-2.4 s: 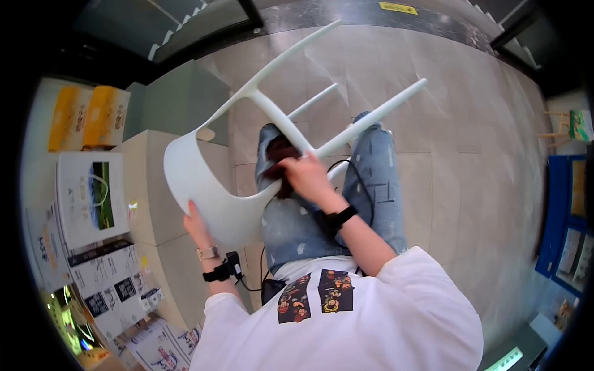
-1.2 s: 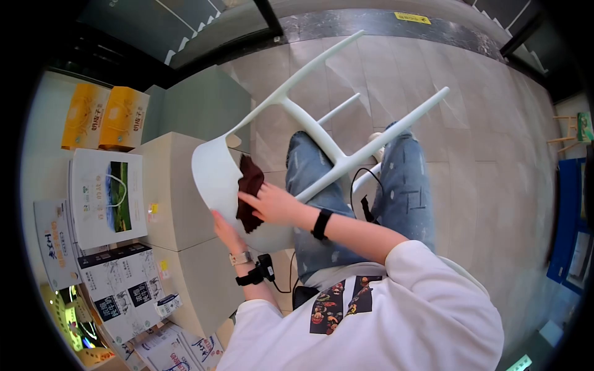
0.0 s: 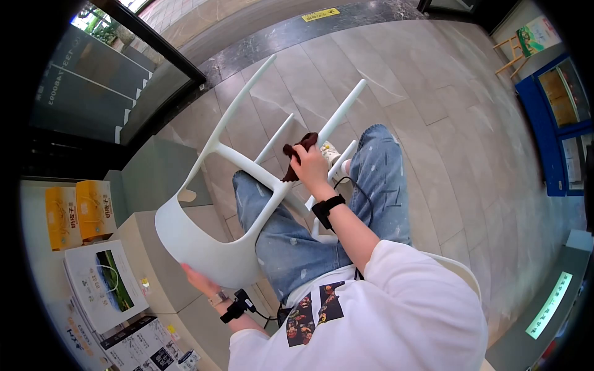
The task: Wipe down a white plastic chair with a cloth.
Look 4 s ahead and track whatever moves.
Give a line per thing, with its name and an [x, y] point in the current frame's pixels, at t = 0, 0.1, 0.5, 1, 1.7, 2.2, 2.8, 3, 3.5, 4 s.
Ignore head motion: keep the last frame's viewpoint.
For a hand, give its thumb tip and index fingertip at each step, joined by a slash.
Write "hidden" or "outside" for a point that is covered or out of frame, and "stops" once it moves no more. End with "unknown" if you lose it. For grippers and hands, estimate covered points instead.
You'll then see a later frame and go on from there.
white plastic chair: [255, 172] [253, 171] [247, 170] [254, 182] [259, 167] [257, 161] [247, 179] [267, 198] [259, 220] [298, 177]
dark brown cloth: [299, 154] [299, 155] [274, 181] [330, 126] [290, 128] [291, 120] [183, 87] [189, 126] [137, 245] [193, 195]
left hand: [182, 265]/[188, 252] [181, 265]/[186, 252] [180, 264]/[184, 255] [182, 268]/[186, 260] [160, 219]/[170, 216] [166, 224]/[174, 223] [139, 272]/[152, 261] [149, 283]/[159, 271] [163, 292]/[169, 282] [219, 253]/[227, 256]
right hand: [294, 158]/[295, 152] [288, 164]/[290, 157] [269, 187]/[269, 181] [319, 134]/[336, 124] [286, 116]/[286, 118] [291, 112]/[289, 111] [168, 72]/[163, 67] [127, 120]/[136, 98] [112, 259]/[106, 213] [179, 208]/[180, 177]

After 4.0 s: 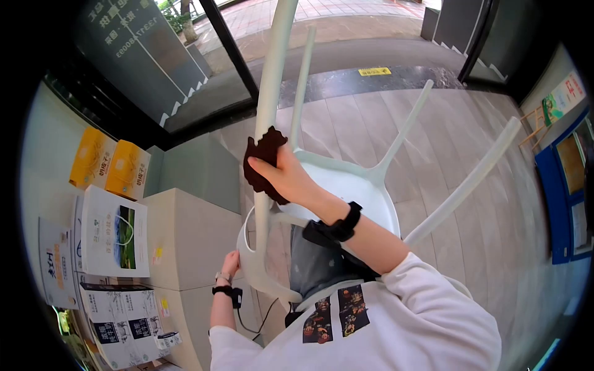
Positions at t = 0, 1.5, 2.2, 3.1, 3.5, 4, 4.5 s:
white plastic chair: [334, 193] [359, 200] [366, 197] [332, 209] [330, 209] [288, 218] [299, 213]
dark brown cloth: [265, 163] [440, 180] [311, 215] [392, 213] [431, 185] [376, 164] [361, 107]
left hand: [237, 247]/[243, 253] [266, 116]/[272, 125] [286, 233]/[280, 219] [195, 219]/[197, 220] [198, 216]/[199, 219] [185, 246]/[187, 252] [182, 252]/[185, 258]
right hand: [252, 167]/[259, 148] [470, 180]/[449, 164] [297, 248]/[288, 230] [385, 196]/[375, 199] [465, 163]/[434, 150] [372, 168]/[402, 133] [351, 109]/[372, 67]

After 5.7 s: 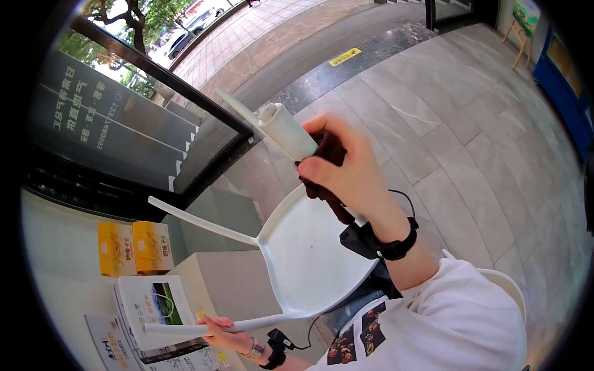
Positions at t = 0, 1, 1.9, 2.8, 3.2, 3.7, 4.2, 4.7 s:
white plastic chair: [312, 247] [312, 247] [310, 245] [308, 251] [300, 250] [298, 252] [290, 254] [291, 252]
dark brown cloth: [325, 167] [325, 163] [293, 130] [297, 141] [376, 199] [301, 154] [314, 173] [317, 174]
left hand: [203, 319]/[209, 322] [202, 316]/[207, 320] [203, 317]/[203, 315] [205, 315]/[204, 312] stops
right hand: [307, 135]/[299, 144] [296, 178]/[308, 144] [258, 138]/[276, 105] [311, 167]/[321, 79] [405, 190]/[390, 152] [268, 150]/[278, 119] [298, 135]/[289, 149] [295, 168]/[299, 156]

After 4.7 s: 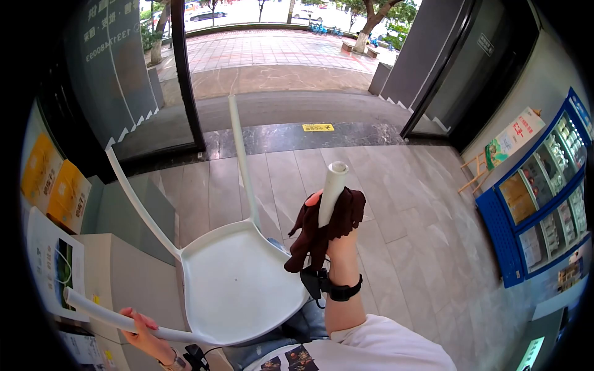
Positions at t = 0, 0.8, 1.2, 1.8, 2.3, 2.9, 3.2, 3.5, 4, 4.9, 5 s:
white plastic chair: [238, 280] [237, 278] [238, 279] [236, 278] [219, 285] [226, 288] [224, 288] stops
dark brown cloth: [325, 225] [326, 223] [327, 225] [324, 224] [313, 227] [312, 229] [312, 227] [309, 228] stops
right hand: [309, 214]/[316, 207] [329, 194]/[310, 202] [334, 195]/[311, 203] [340, 192]/[312, 202] [317, 192]/[314, 190] [316, 205]/[320, 195] [317, 202]/[322, 190] [310, 207]/[316, 192] [313, 202]/[312, 194] [320, 198]/[315, 198] [322, 198]/[312, 199]

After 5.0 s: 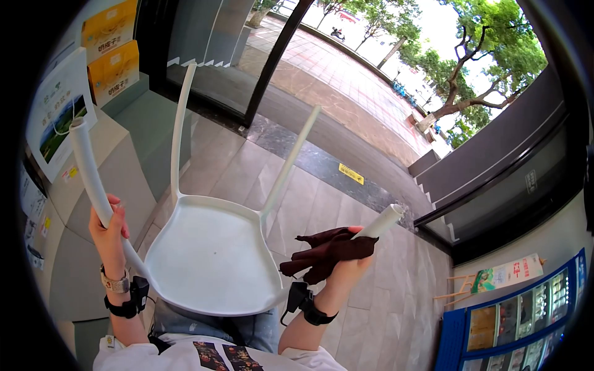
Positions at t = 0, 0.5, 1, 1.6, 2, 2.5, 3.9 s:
dark brown cloth: [331, 252] [331, 252] [329, 252] [321, 254] [320, 254] [309, 257] [346, 263]
left hand: [119, 207]/[115, 201] [116, 204]/[115, 199] [119, 205]/[116, 200] [107, 206]/[106, 203] [108, 206]/[106, 202] [96, 207]/[97, 203] [134, 213]/[130, 205]
right hand: [364, 236]/[350, 232] [356, 235]/[349, 229] [346, 236]/[350, 227] [347, 239]/[339, 229] [336, 238]/[339, 228] [331, 238]/[321, 230] [399, 255]/[377, 236]

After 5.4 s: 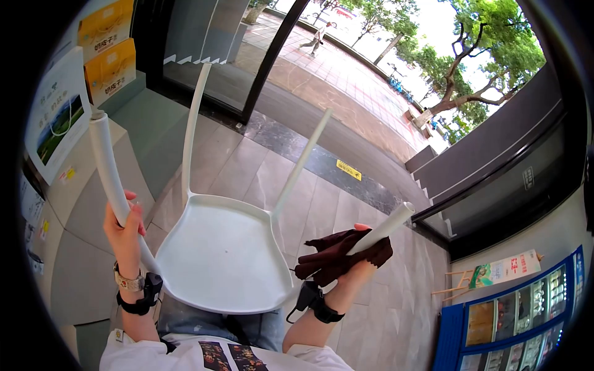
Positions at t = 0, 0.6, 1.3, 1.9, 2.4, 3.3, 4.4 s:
white plastic chair: [225, 252] [227, 252] [231, 259] [233, 264] [224, 279] [235, 258] hidden
dark brown cloth: [343, 256] [340, 255] [338, 249] [342, 260] [336, 309] [351, 266] [362, 256]
right hand: [387, 238]/[361, 229] [384, 237]/[362, 227] [367, 231]/[357, 224] [376, 244]/[361, 240] [378, 291]/[357, 280] [378, 248]/[367, 240] [383, 249]/[424, 222]

